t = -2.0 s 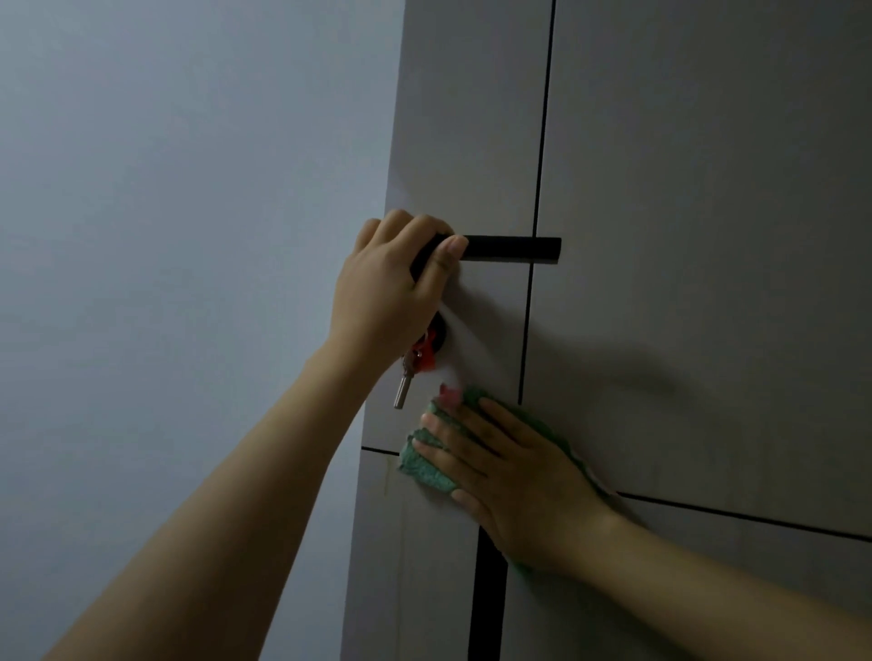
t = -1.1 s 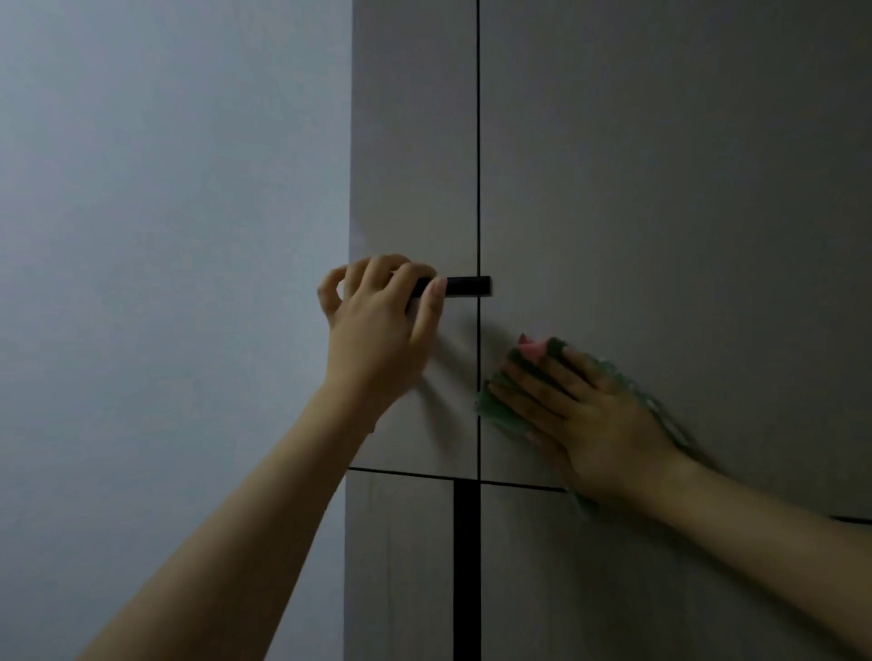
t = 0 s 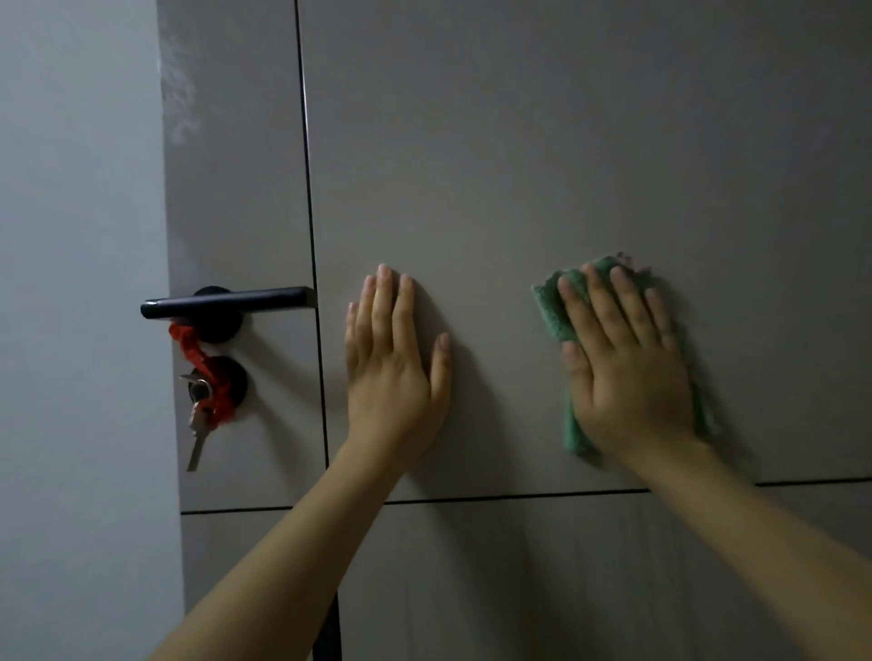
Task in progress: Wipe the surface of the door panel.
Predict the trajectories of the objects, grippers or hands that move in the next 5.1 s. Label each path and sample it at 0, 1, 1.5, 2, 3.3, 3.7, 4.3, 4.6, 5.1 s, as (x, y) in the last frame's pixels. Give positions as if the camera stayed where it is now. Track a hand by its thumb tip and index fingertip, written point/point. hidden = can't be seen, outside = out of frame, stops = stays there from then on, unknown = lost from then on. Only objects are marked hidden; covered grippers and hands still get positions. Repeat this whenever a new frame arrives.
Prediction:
green and pink cleaning cloth: (620, 352) (769, 372) (842, 410) outside outside outside (807, 524) (748, 559) (658, 471)
left hand: (439, 330)/(398, 275) (600, 352)/(582, 292) (695, 359)/(680, 302) (778, 399)/(724, 326) (818, 413)/(717, 331) (788, 410)/(729, 329) (636, 454)/(605, 377) (614, 448)/(591, 373) (491, 464)/(474, 392)
right hand: (571, 330)/(579, 273) (730, 341)/(756, 296) (806, 378)/(833, 331) outside outside outside (762, 488)/(792, 439) (683, 536)/(672, 473) (596, 468)/(569, 412)

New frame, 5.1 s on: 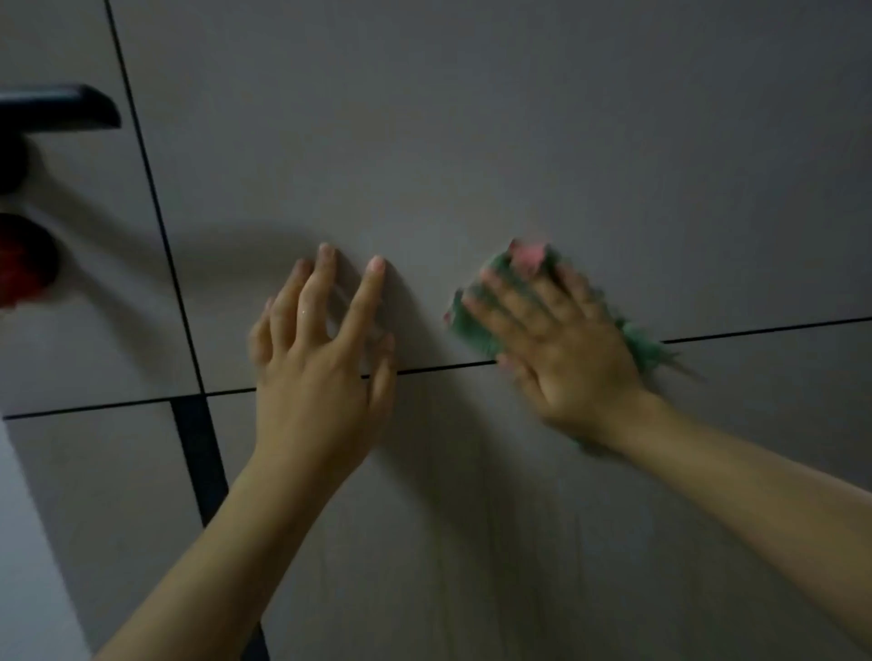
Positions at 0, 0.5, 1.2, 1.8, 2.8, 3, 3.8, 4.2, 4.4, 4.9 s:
green and pink cleaning cloth: (556, 334) (511, 317) (344, 353) (240, 390) (154, 467) (125, 455) (163, 515) (198, 552) (221, 561) (248, 532)
left hand: (385, 337)/(365, 259) (320, 359)/(311, 289) (198, 393)/(177, 320) (121, 528)/(71, 473) (100, 589)/(51, 537) (97, 589)/(39, 543) (92, 612)/(32, 575) (102, 601)/(80, 554) (106, 599)/(84, 549) (98, 586)/(81, 551)
right hand: (497, 336)/(472, 280) (454, 317)/(433, 259) (296, 362)/(265, 303) (200, 411)/(151, 365) (121, 497)/(76, 465) (102, 491)/(47, 457) (132, 541)/(88, 513) (171, 578)/(123, 560) (201, 587)/(149, 573) (232, 559)/(186, 537)

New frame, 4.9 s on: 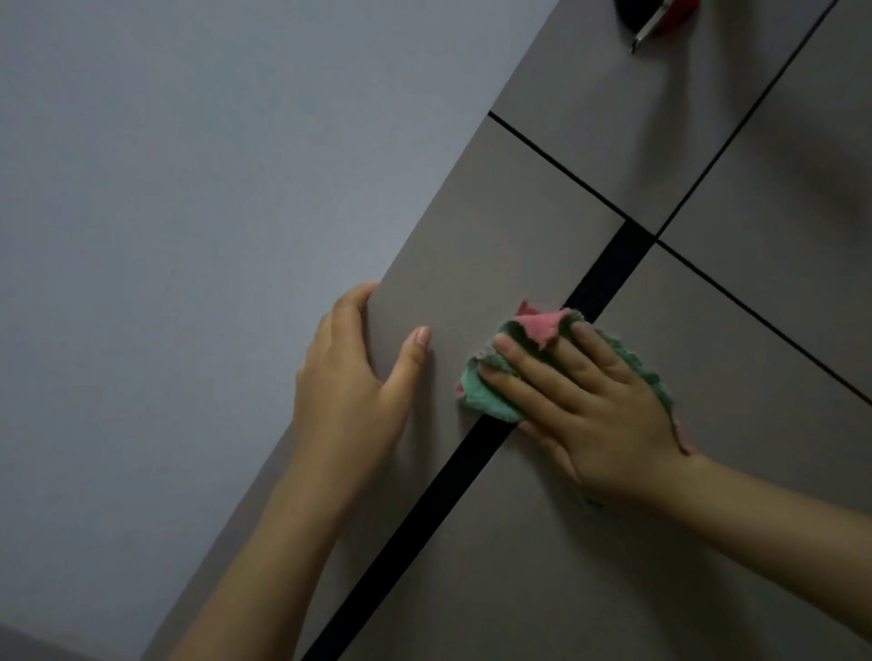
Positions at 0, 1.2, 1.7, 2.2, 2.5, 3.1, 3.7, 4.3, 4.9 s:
green and pink cleaning cloth: (572, 388) (725, 384) (746, 453) (748, 438) (837, 509) (834, 524) outside outside outside
left hand: (426, 329)/(384, 285) (553, 367)/(516, 285) (593, 407)/(587, 328) (597, 407)/(585, 326) (668, 429)/(651, 344) (774, 445)/(794, 376) (806, 466)/(827, 389) outside (863, 524)/outside
right hand: (515, 401)/(485, 348) (680, 363)/(704, 295) (707, 428)/(739, 368) (705, 411)/(747, 353) (815, 470)/(862, 422) (782, 483)/(809, 435) outside outside outside

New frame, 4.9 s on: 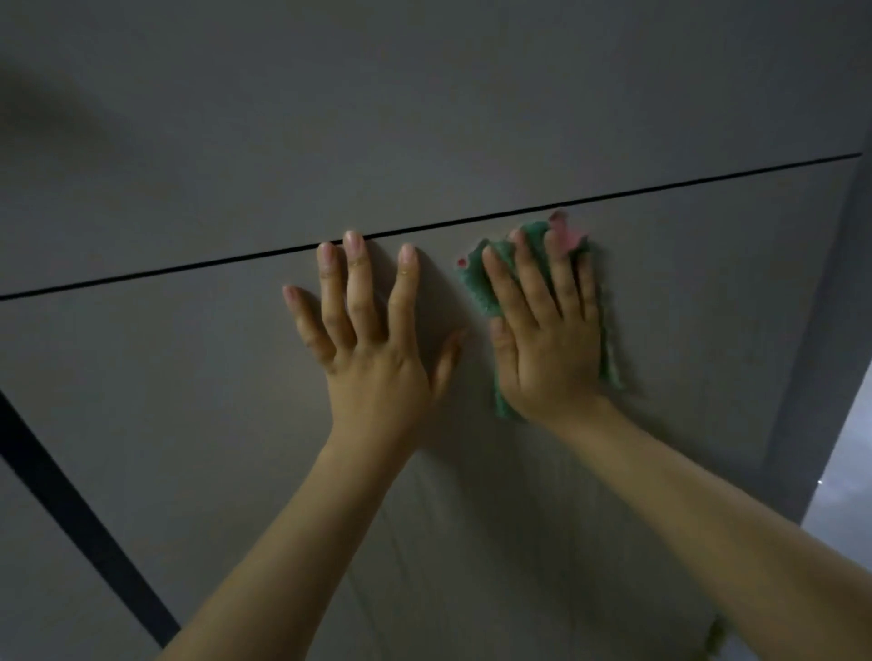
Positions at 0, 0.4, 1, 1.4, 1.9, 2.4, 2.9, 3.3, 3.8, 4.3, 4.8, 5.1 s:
green and pink cleaning cloth: (538, 313) (591, 305) (697, 328) (671, 382) (717, 407) (623, 442) outside outside outside outside outside outside
left hand: (454, 318)/(398, 244) (445, 310)/(393, 240) (602, 280)/(597, 206) (622, 284)/(595, 200) (627, 289)/(603, 202) (587, 415)/(570, 367) (293, 637)/(312, 588) outside outside outside outside outside
right hand: (497, 301)/(502, 241) (554, 279)/(574, 223) (669, 314)/(690, 258) (655, 370)/(684, 322) (726, 387)/(762, 360) (625, 454)/(627, 413) (325, 652)/(316, 612) outside outside outside outside outside

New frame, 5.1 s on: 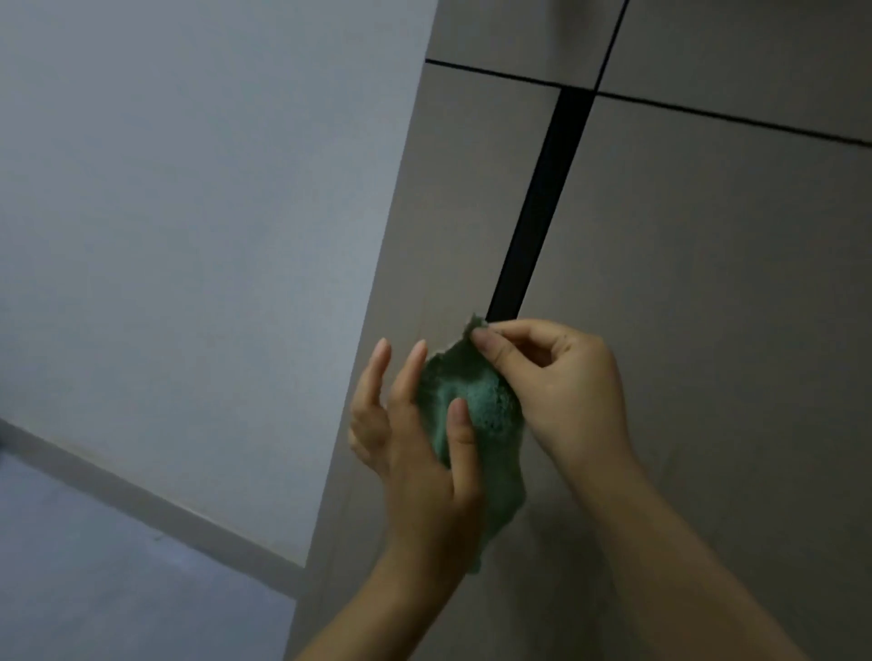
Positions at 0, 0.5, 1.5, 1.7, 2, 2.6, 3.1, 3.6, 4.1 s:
green and pink cleaning cloth: (473, 429) (466, 331) (444, 346) (441, 347) (430, 358) (411, 364) (488, 365) (631, 386) (669, 429)
left hand: (463, 398)/(436, 345) (485, 315)/(451, 275) (475, 323)/(442, 269) (480, 317)/(465, 263) (473, 329)/(454, 279) (444, 332)/(413, 287) (529, 342)/(505, 290) (677, 394)/(689, 332) (709, 449)/(743, 394)
right hand: (474, 329)/(474, 333) (495, 253)/(501, 246) (566, 306)/(580, 240) (558, 324)/(563, 261) (559, 328)/(558, 263) (561, 359)/(572, 295) (682, 447)/(712, 379) (806, 451)/(847, 390) (844, 466)/(862, 409)

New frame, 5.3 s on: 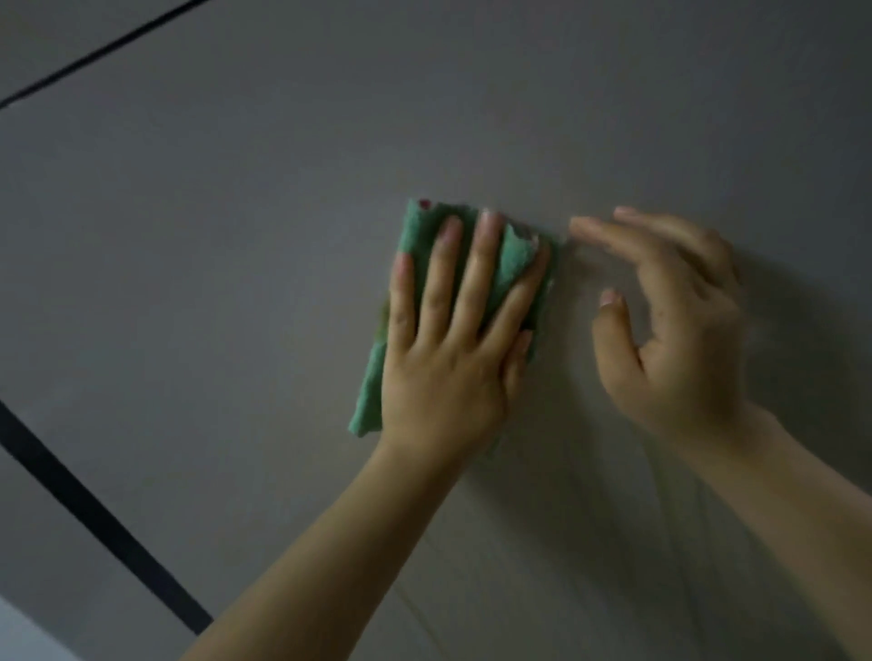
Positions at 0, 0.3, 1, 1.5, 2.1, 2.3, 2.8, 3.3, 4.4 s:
green and pink cleaning cloth: (456, 320) (432, 302) (639, 263) (710, 315) (803, 291) (791, 340) (743, 424) (739, 438) (821, 454)
left hand: (520, 319)/(523, 246) (495, 286)/(495, 214) (712, 284)/(754, 216) (776, 355)/(814, 303) outside (859, 381)/outside (796, 465)/(838, 426) (794, 478)/(829, 441) outside
right hand: (614, 283)/(588, 218) (632, 278)/(593, 225) outside outside outside outside outside outside outside

